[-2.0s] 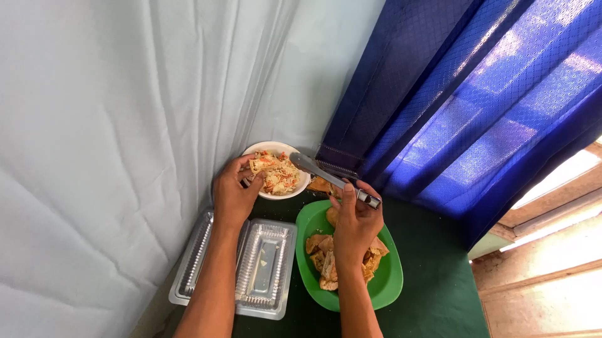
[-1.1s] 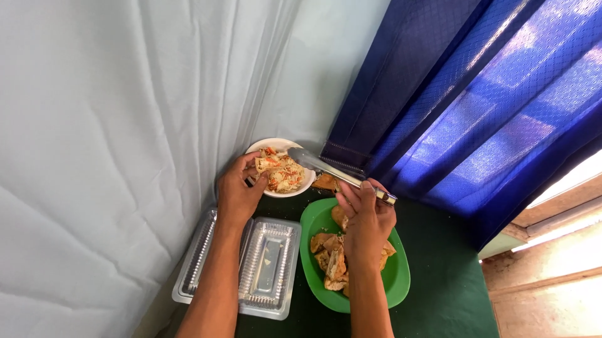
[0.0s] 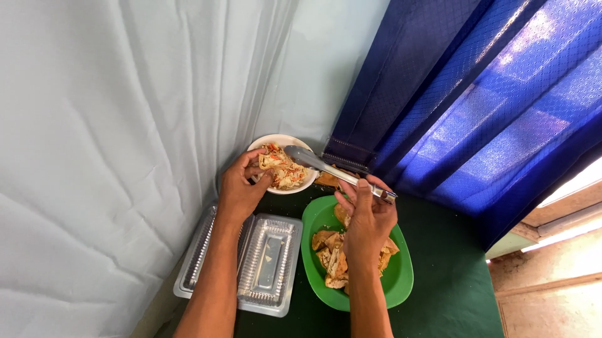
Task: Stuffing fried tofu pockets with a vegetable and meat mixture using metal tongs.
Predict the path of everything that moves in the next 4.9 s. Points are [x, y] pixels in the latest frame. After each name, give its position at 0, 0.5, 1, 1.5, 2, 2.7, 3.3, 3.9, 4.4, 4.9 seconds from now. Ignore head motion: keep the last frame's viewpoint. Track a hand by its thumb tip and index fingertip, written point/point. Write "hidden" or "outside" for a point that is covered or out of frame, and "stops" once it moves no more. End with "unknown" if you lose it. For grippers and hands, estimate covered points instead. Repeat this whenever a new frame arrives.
metal tongs: [339, 174] [329, 170] [324, 172] [326, 171] [326, 174] [333, 176] [331, 174] [362, 172] [316, 165] [311, 159]
right hand: [365, 180]/[370, 178] [355, 171]/[359, 168] [352, 171]/[356, 169] [357, 173]/[356, 174] [356, 178]/[352, 180] [361, 177]/[361, 179] [362, 179]/[362, 178] [387, 174]/[393, 175] [331, 164]/[340, 157] [326, 151]/[330, 152]

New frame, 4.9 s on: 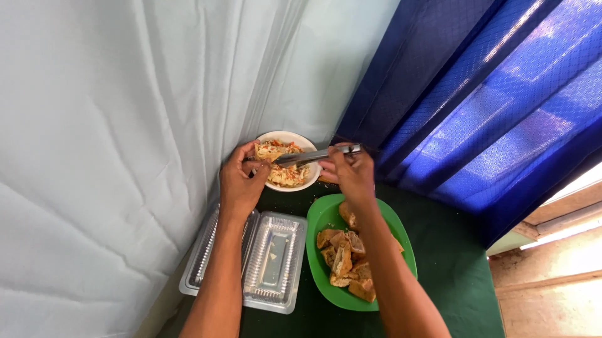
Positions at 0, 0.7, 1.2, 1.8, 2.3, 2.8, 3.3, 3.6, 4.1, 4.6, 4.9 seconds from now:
metal tongs: [316, 155] [320, 144] [318, 156] [321, 134] [335, 142] [314, 156] [310, 152] [333, 149] [310, 160] [314, 146] [321, 158]
right hand: [331, 147]/[335, 147] [335, 133]/[339, 132] [334, 150]/[339, 157] [336, 130]/[341, 123] [343, 131]/[351, 132] [325, 148]/[330, 149] [313, 151]/[320, 140] [342, 144]/[352, 140] [319, 156]/[324, 156] [319, 149]/[327, 140] [335, 161]/[339, 151]

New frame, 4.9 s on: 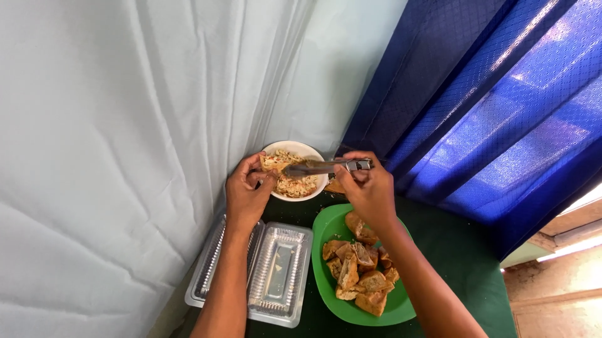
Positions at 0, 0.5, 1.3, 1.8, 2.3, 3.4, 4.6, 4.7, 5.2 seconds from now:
metal tongs: [326, 167] [340, 163] [335, 158] [322, 173] [320, 175] [345, 190] [352, 190] [350, 184] [331, 158]
right hand: [340, 170]/[344, 160] [355, 162]/[361, 153] [346, 151]/[349, 163] [332, 169]/[340, 167] [328, 181]/[335, 172] [357, 194]/[365, 190] [367, 194]/[373, 190] [366, 187]/[374, 185] [341, 157]/[349, 152]

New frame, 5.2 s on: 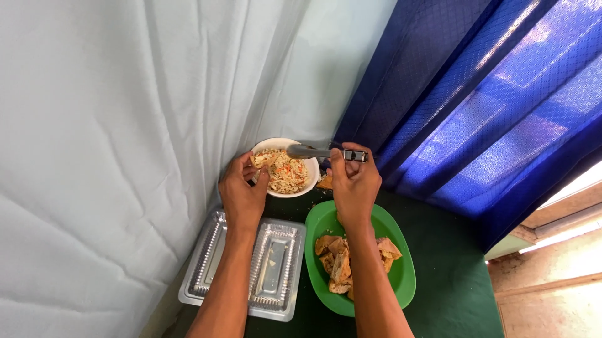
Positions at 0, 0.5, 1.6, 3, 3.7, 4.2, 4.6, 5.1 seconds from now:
metal tongs: [325, 153] [314, 163] [328, 175] [354, 174] [336, 179] [350, 178] [340, 174] [323, 174]
left hand: [265, 171]/[251, 155] [264, 171]/[251, 156] [269, 174]/[266, 151] [268, 170]/[258, 150] [268, 168]/[257, 150] [269, 170]/[259, 151] [272, 172]/[264, 153] [277, 173]/[266, 154]
right hand: [335, 152]/[343, 147] [324, 163]/[332, 158] [350, 179]/[356, 173] [376, 179]/[380, 176] [346, 178]/[355, 175] [363, 179]/[372, 178] [364, 176]/[370, 174] [345, 181]/[354, 174]

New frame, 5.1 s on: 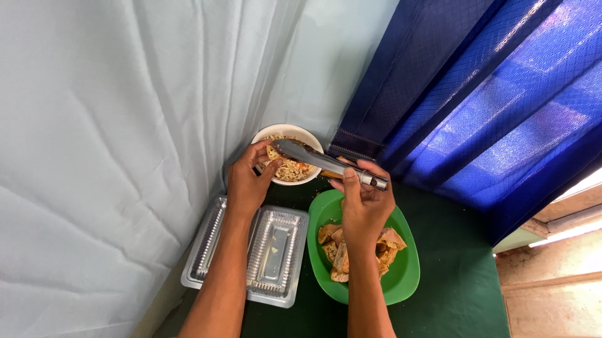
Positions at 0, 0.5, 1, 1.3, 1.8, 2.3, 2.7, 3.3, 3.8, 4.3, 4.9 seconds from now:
metal tongs: [328, 163] [332, 166] [342, 165] [338, 167] [343, 166] [329, 163] [328, 163] [336, 167] [349, 161] [334, 162] [334, 167]
right hand: [352, 170]/[361, 164] [351, 172]/[360, 165] [354, 168]/[365, 164] [349, 166]/[359, 163] [352, 166]/[362, 164] [353, 167]/[360, 163] [353, 169]/[361, 163] [351, 166]/[359, 166] [374, 167]/[378, 168] [357, 166]/[366, 164] [357, 167]/[366, 166]

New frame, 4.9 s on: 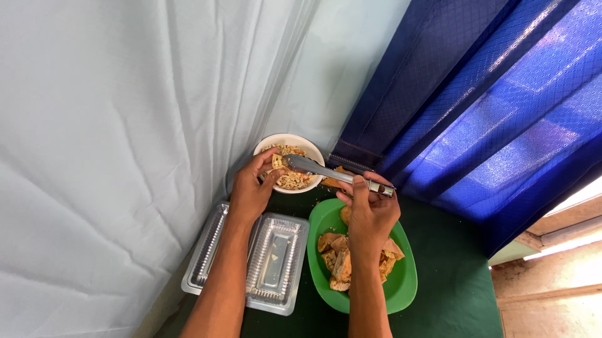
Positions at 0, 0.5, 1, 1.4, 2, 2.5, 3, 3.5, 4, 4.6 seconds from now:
metal tongs: [337, 176] [347, 170] [349, 172] [337, 176] [333, 174] [332, 176] [333, 176] [337, 175] [341, 178] [353, 174]
left hand: [283, 173]/[277, 149] [280, 173]/[273, 147] [277, 170]/[272, 141] [284, 174]/[280, 146] [284, 173]/[280, 149] [282, 173]/[279, 149] [281, 174]/[277, 148] [278, 171]/[272, 147] [273, 161]/[263, 142] [274, 163]/[264, 143]
right hand: [360, 176]/[368, 175] [365, 176]/[376, 171] [381, 179]/[379, 180] [368, 180]/[364, 186] [364, 177]/[360, 183] [360, 181]/[355, 187] [363, 179]/[356, 186] [368, 179]/[365, 185] [357, 177]/[366, 177] [374, 177]/[382, 177]

